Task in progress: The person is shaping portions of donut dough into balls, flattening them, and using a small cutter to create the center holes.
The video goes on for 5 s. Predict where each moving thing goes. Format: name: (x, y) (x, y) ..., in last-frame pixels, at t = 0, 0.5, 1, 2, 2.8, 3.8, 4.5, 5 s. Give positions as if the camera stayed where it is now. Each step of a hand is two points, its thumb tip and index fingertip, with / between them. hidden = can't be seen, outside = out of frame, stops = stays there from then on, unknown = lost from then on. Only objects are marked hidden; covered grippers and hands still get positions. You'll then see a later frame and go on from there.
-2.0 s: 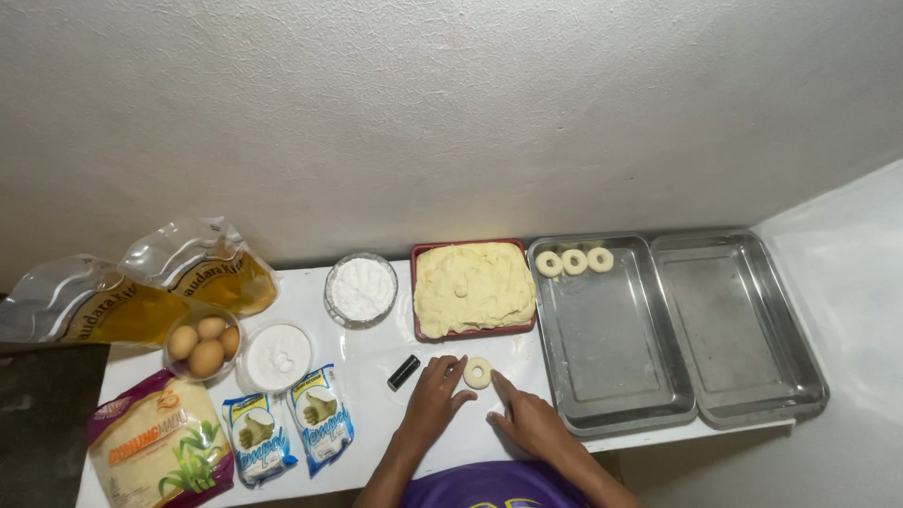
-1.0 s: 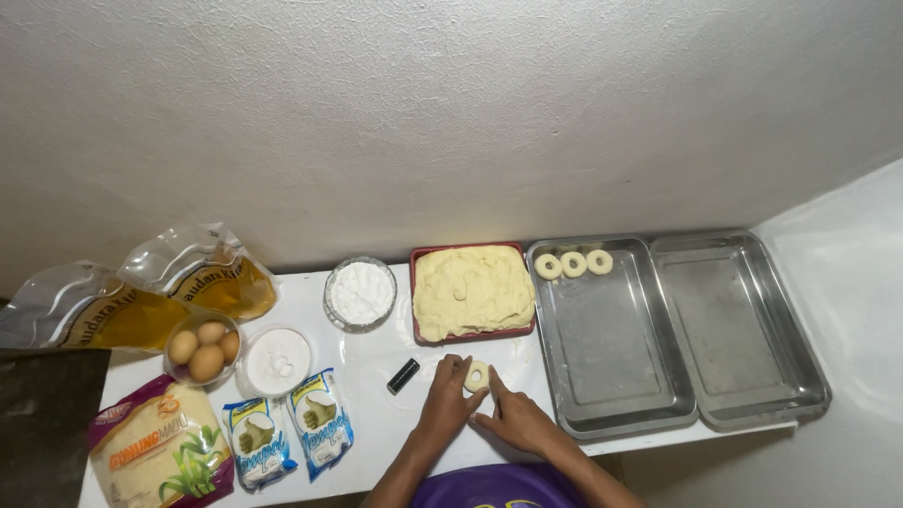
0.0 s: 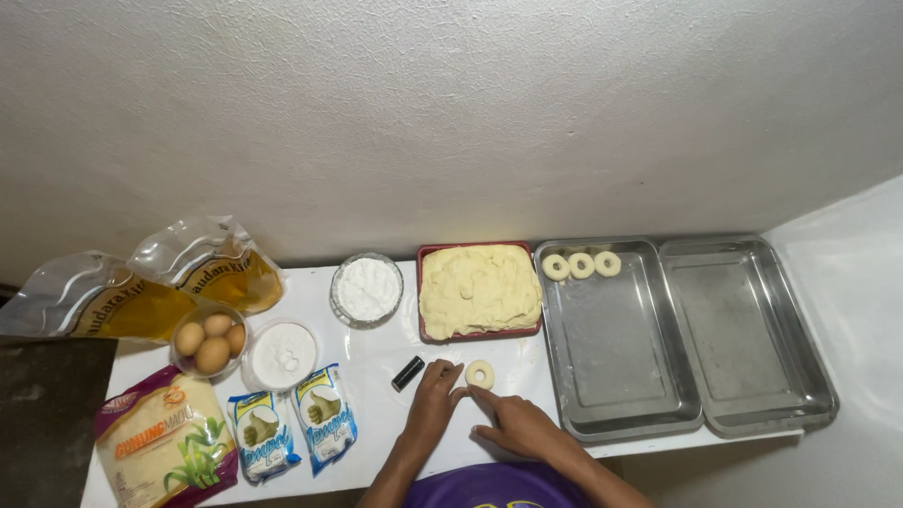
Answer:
left hand: (467, 393)/(463, 365) (468, 392)/(466, 382) (487, 400)/(476, 359) (476, 408)/(464, 362) (468, 400)/(463, 357) (484, 400)/(474, 362) stops
right hand: (475, 433)/(473, 385) (481, 424)/(503, 369) (498, 402)/(501, 385) (495, 375)/(500, 356) (471, 432)/(464, 385) (482, 440)/(503, 381) (479, 424)/(501, 370) (480, 430)/(504, 384)

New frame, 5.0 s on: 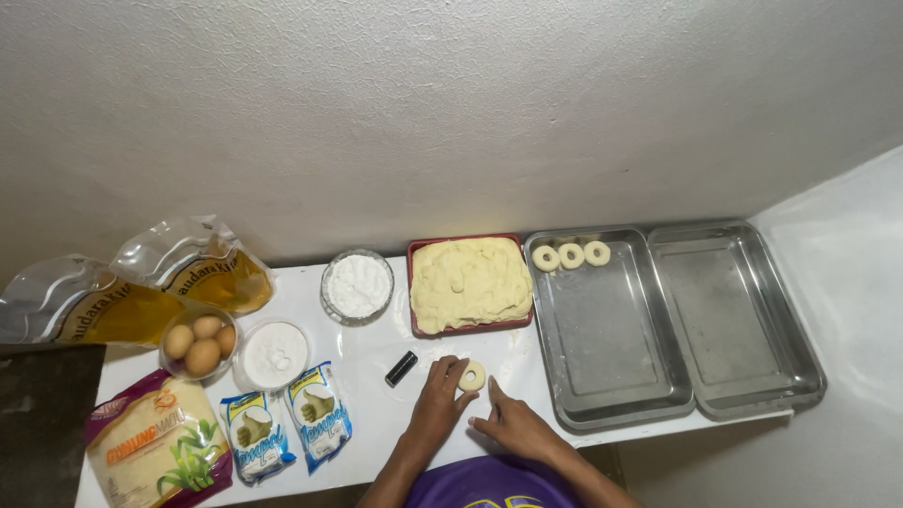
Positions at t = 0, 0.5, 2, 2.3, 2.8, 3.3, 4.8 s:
ring of donut dough: (471, 375) (468, 374) (471, 375) (478, 376) (520, 348) (517, 342) (441, 367)
left hand: (475, 397)/(467, 361) (471, 398)/(469, 374) (445, 386)/(448, 364) (449, 389)/(453, 373) (454, 387)/(460, 375) (451, 386)/(457, 374) (388, 367)/(382, 345)
right hand: (473, 424)/(497, 378) (473, 423)/(486, 385) (473, 377)/(478, 362) (481, 377)/(490, 361) (517, 353)/(523, 338) (504, 374)/(521, 341) (446, 402)/(446, 372)

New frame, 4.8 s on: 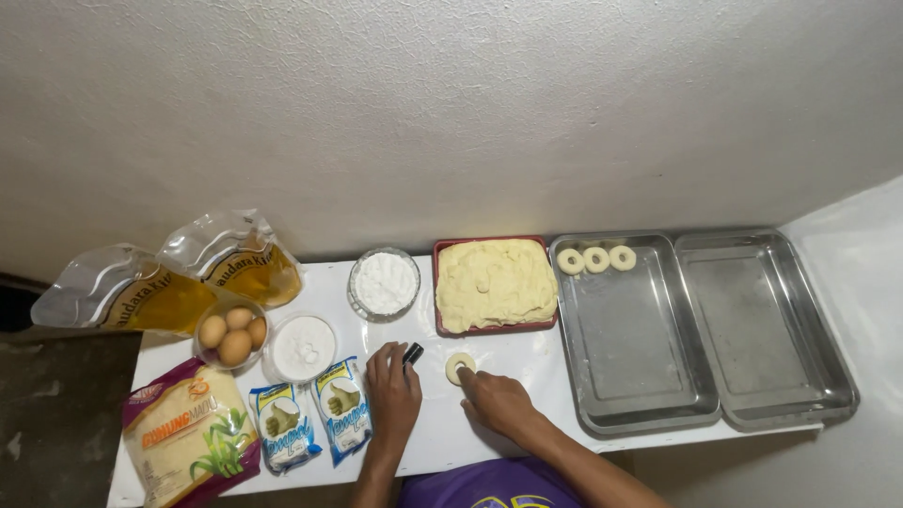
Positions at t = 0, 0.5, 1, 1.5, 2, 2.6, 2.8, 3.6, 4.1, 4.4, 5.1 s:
ring of donut dough: (460, 368) (482, 376) (485, 372) (488, 374) (513, 364) (520, 360) (520, 360) (524, 359) stops
small black cylindrical cutter: (409, 357) (412, 369) (415, 381) (425, 371) stops
left hand: (408, 367)/(402, 345) (444, 384)/(448, 368) (456, 388)/(459, 366) (403, 333)/(400, 320) (385, 294)/(393, 280) (441, 332)/(444, 321) (482, 376)/(488, 366) (437, 398)/(455, 367) (452, 407)/(468, 376) (494, 399)/(493, 363) (510, 411)/(502, 369)
right hand: (465, 403)/(465, 373) (495, 370)/(497, 371) (486, 398)/(492, 374) (489, 395)/(491, 378) (514, 384)/(518, 364) (521, 377)/(524, 359) (524, 376)/(529, 355) (466, 409)/(469, 369) (501, 413)/(489, 388) (518, 398)/(518, 393) (537, 377)/(536, 358)

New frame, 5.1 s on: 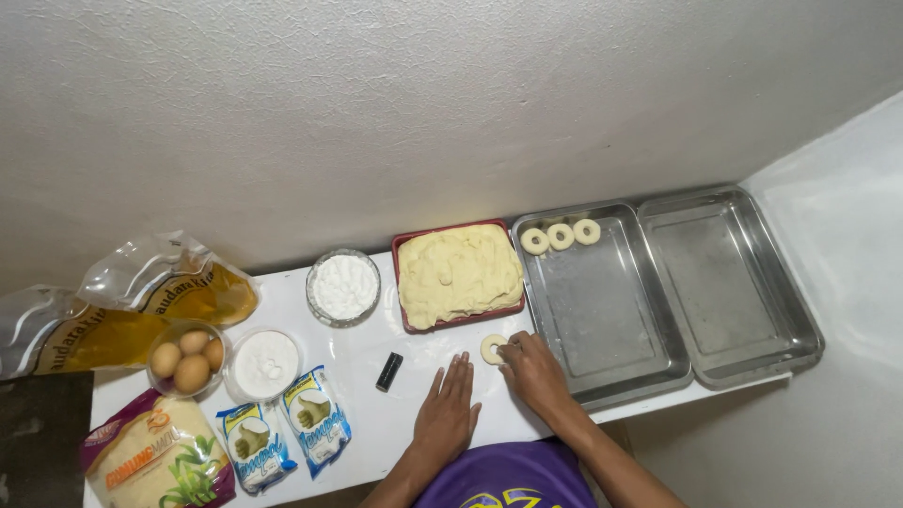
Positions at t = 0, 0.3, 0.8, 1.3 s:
ring of donut dough: (495, 349) (493, 351) (518, 335) (498, 346)
left hand: (479, 405)/(468, 365) (484, 398)/(471, 358) (486, 402)/(476, 359) (480, 407)/(482, 390)
right hand: (502, 369)/(500, 350) (496, 369)/(497, 352) (524, 344)/(529, 338) (501, 353)/(506, 347)

